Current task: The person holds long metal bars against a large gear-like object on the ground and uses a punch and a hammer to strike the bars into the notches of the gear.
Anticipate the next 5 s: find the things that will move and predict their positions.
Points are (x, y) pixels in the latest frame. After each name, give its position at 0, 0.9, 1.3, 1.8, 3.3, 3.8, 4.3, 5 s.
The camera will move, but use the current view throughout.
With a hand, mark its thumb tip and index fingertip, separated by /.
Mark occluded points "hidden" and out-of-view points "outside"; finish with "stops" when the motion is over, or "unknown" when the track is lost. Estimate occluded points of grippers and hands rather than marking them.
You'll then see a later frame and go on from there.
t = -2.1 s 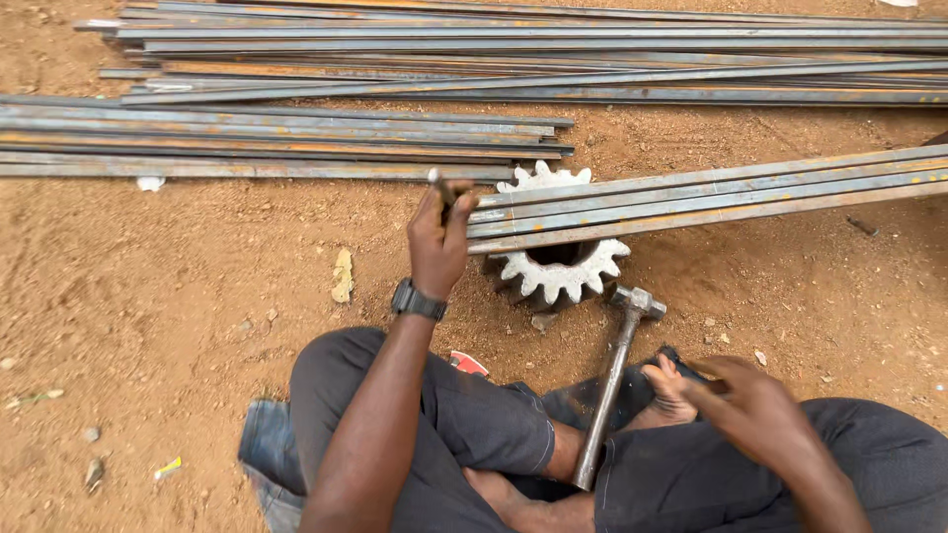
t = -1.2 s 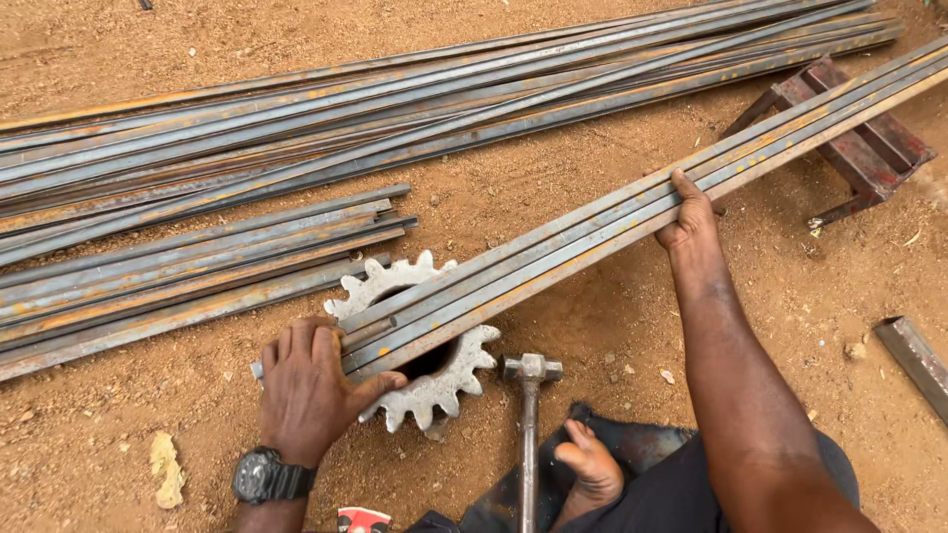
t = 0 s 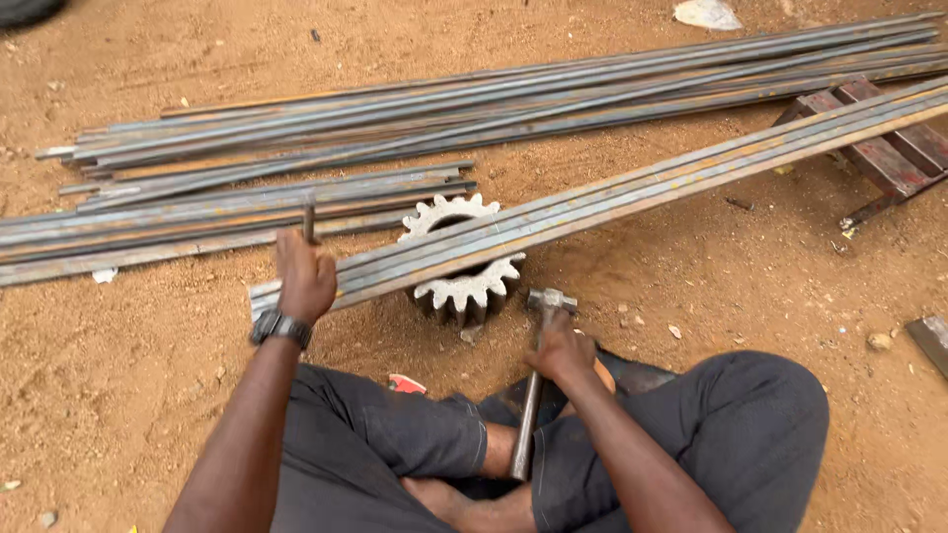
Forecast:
steel hammer: (536, 373) (556, 363) (569, 360) (595, 345) (624, 302) (610, 294) (574, 228) (632, 322)
metal punch: (310, 227) (464, 179) (470, 180) (479, 182) (483, 188) (497, 190) (506, 199) (492, 192)
left hand: (323, 255)/(318, 246) (484, 196)/(483, 190) (490, 199)/(486, 198) (494, 200)/(487, 197) (501, 212)/(495, 206) (503, 215)/(498, 211) stops
right hand: (522, 361)/(556, 335) (548, 332)/(543, 339) (557, 332)/(550, 331) (573, 365)/(570, 332) (608, 298)/(607, 320) (594, 304)/(600, 325) (559, 249)/(582, 265) (621, 317)/(617, 337)

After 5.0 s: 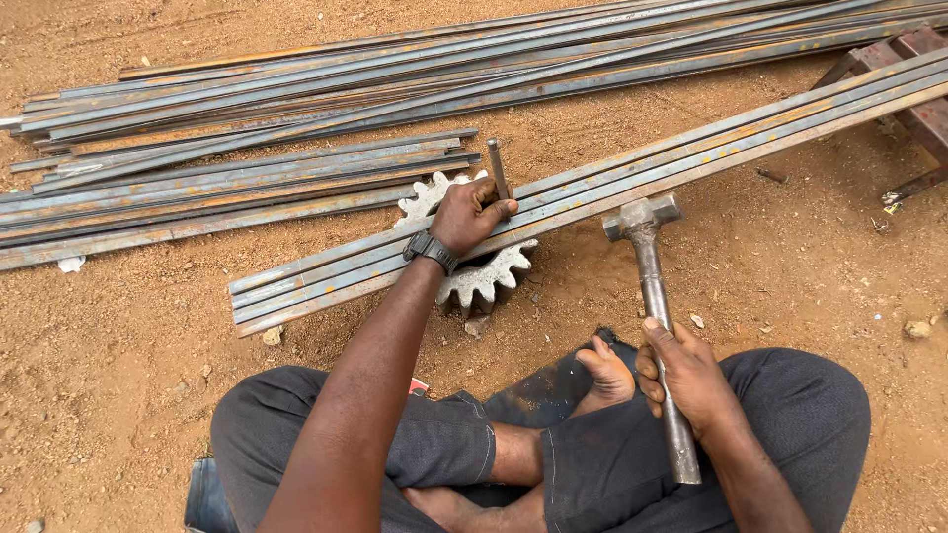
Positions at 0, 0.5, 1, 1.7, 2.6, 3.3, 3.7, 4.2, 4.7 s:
bundle of long metal bars: (600, 188) (600, 188) (600, 188) (600, 188) (600, 188) (600, 188) (600, 188) (696, 163) (644, 166)
steel hammer: (658, 318) (653, 320) (893, 218) (657, 317) (645, 316) (625, 258) (716, 310) (735, 315) (743, 320)
metal punch: (499, 173) (506, 174) (516, 197) (501, 185) (518, 206) (520, 206) (422, 164) (650, 143) (642, 141)
left hand: (516, 205)/(509, 200) (519, 208)/(505, 193) (519, 216)/(512, 210) (515, 220)/(511, 212) (520, 229)/(517, 214) (523, 227)/(511, 227) (450, 169)/(456, 168) (646, 211)/(615, 164) (631, 208)/(606, 162)
right hand: (650, 322)/(644, 342) (643, 324)/(639, 342) (743, 288)/(731, 299) (649, 325)/(648, 349) (640, 335)/(640, 357) (615, 295)/(635, 313) (711, 300)/(704, 315) (733, 299)/(730, 301) (739, 304)/(732, 305)

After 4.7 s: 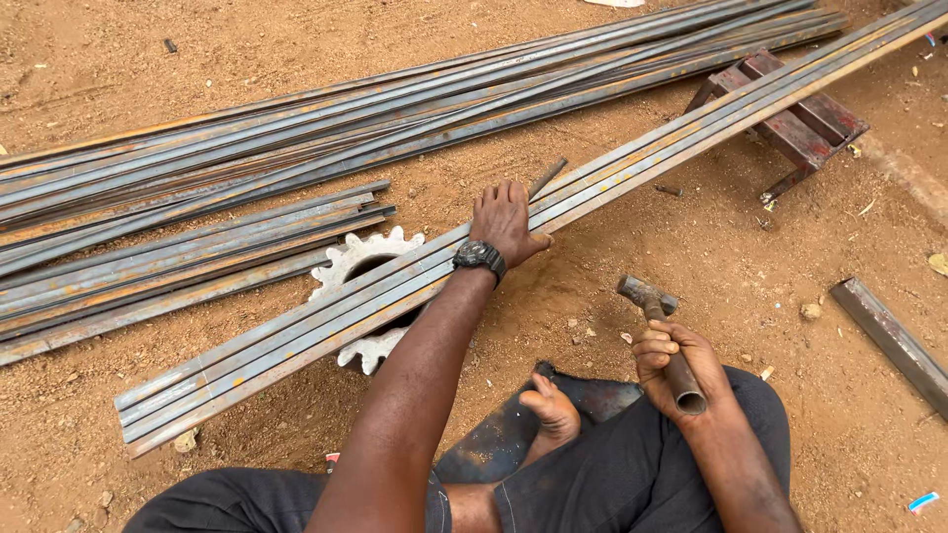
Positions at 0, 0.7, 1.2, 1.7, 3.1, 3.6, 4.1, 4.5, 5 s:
bundle of long metal bars: (548, 207) (453, 258) (428, 271) stops
steel hammer: (664, 338) (662, 341) (660, 336) (660, 336) (582, 332) (496, 275) (562, 365) (570, 358) (566, 358)
metal punch: (545, 179) (366, 268) (329, 254) (379, 208) (415, 214) (424, 222) (408, 218) (411, 220) (419, 220)
left hand: (547, 243)/(516, 202) (404, 326)/(356, 287) (364, 281)/(351, 276) (406, 228)/(403, 224) (424, 239)/(412, 233) (427, 242)/(420, 243) (430, 249)/(417, 235) (433, 252)/(409, 228) (435, 254)/(412, 228)
right hand: (658, 323)/(652, 324) (658, 330)/(647, 324) (658, 321)/(647, 318) (658, 324)/(639, 314) (573, 377)/(581, 381) (492, 311)/(514, 320) (555, 379)/(561, 400) (565, 368)/(562, 387) (561, 370)/(564, 392)

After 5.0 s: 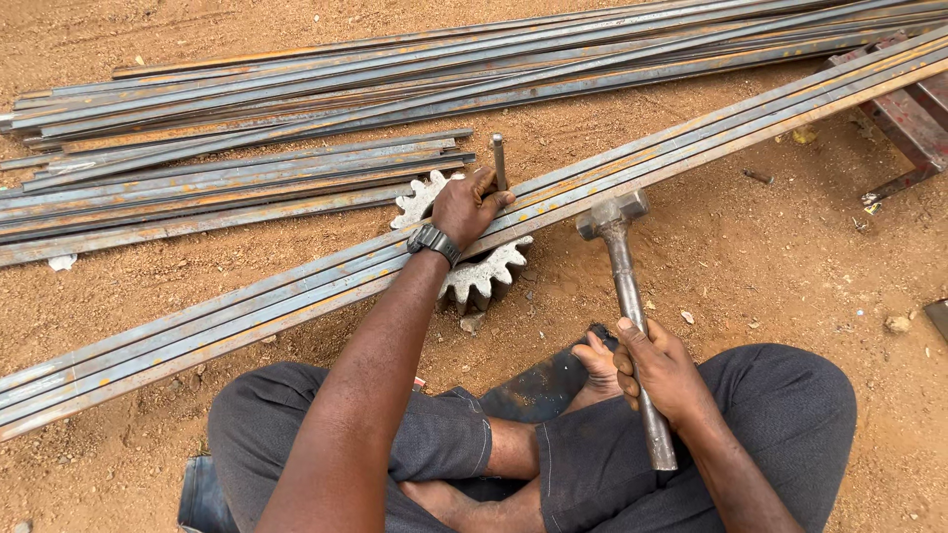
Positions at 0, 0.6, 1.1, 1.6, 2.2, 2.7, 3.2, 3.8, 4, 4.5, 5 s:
steel hammer: (631, 311) (596, 228) (635, 321) (631, 316) (885, 259) (662, 295) (655, 301) (649, 302) (647, 303) (648, 293) (626, 227)
metal punch: (501, 166) (509, 179) (497, 171) (499, 173) (516, 188) (506, 176) (504, 180) (510, 185) (507, 183) (518, 191) (519, 204)
left hand: (511, 200)/(491, 173) (516, 202)/(504, 200) (515, 205)/(505, 198) (517, 207)/(505, 198) (518, 211)/(507, 206) (518, 211)/(507, 209) (522, 218)/(508, 212) (521, 222)/(507, 214) (521, 220)/(507, 213) (524, 220)/(509, 213) (523, 224)/(508, 220)
right hand: (624, 321)/(623, 343) (592, 240)/(608, 259) (630, 323)/(626, 347) (627, 321)/(622, 346) (800, 291)/(767, 295) (657, 314)/(653, 336) (648, 309)/(645, 332) (643, 309)/(638, 334) (641, 312)/(632, 332) (644, 316)/(639, 340) (624, 275)/(655, 287)

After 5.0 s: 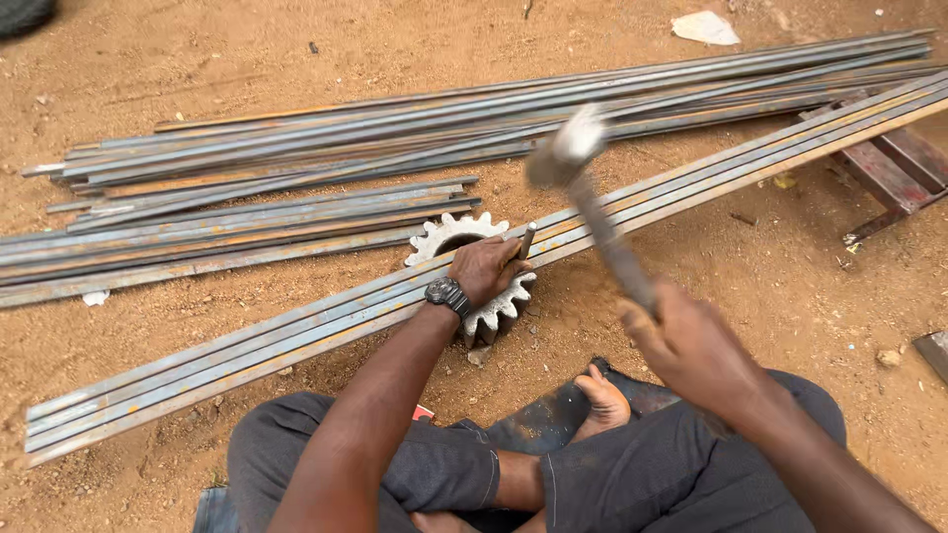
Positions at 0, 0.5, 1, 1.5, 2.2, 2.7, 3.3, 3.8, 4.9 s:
bundle of long metal bars: (518, 250) (518, 250) (598, 228) (570, 228) (503, 257) (498, 257) stops
steel hammer: (622, 264) (664, 366) (666, 361) (667, 361) (665, 368) (666, 368) (664, 365) (667, 366) (658, 364)
metal punch: (524, 244) (452, 205) (641, 186) (637, 187) (481, 245) (457, 252) (442, 214) (482, 185) (499, 194)
left hand: (528, 262)/(514, 259) (475, 217)/(476, 219) (640, 238)/(608, 205) (636, 234)/(601, 208) (496, 291)/(457, 264) (476, 303)/(439, 262) (452, 247)/(449, 236) (503, 205)/(501, 207) (511, 218)/(507, 214)
right hand: (621, 306)/(650, 317) (654, 354)/(660, 365) (659, 348)/(657, 351) (663, 353)/(658, 358) (663, 361)/(659, 362) (662, 360)/(657, 357) (659, 352)/(660, 355) (660, 353)/(658, 352) (650, 368)/(641, 369)

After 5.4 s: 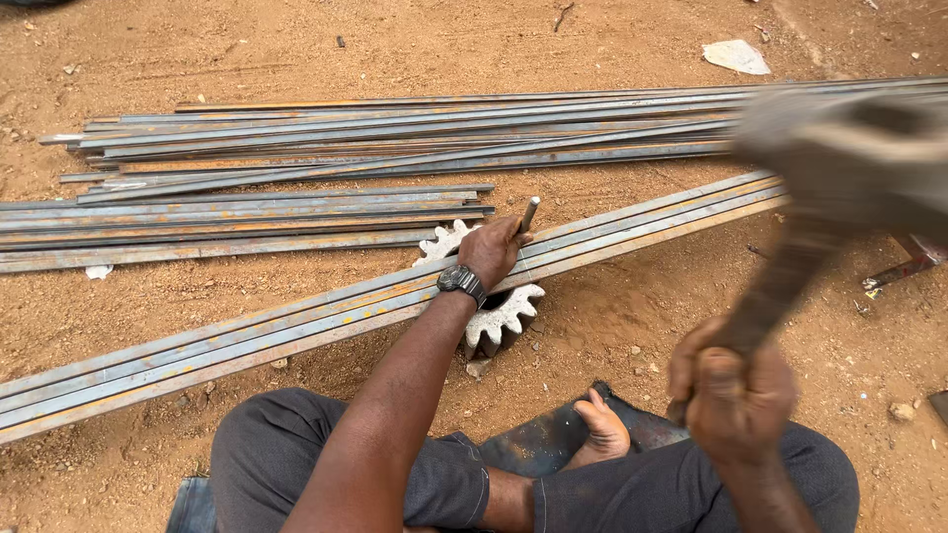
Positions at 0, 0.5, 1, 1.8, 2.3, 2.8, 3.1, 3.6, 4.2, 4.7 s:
steel hammer: (778, 281) (644, 304) (654, 351) (684, 315) (616, 284) (657, 353) (654, 353) (789, 287) (656, 329) (642, 367)
metal punch: (527, 219) (511, 205) (513, 212) (526, 225) (525, 227) (519, 222) (519, 223) (533, 237) (525, 229) (523, 229)
left hand: (528, 236)/(519, 235) (524, 230)/(518, 226) (527, 239)/(523, 231) (530, 244)/(525, 239) (525, 249)/(515, 251) (528, 255)/(522, 250) (531, 253)/(521, 246) (532, 256)/(527, 254) stops
right hand: (714, 348)/(688, 353) (652, 321)/(655, 357) (652, 364)/(643, 387) (678, 357)/(658, 372) (609, 310)/(623, 339) (652, 367)/(644, 390) (653, 369)/(647, 396) (748, 355)/(726, 350) (654, 359)/(646, 385) (641, 375)/(633, 399)

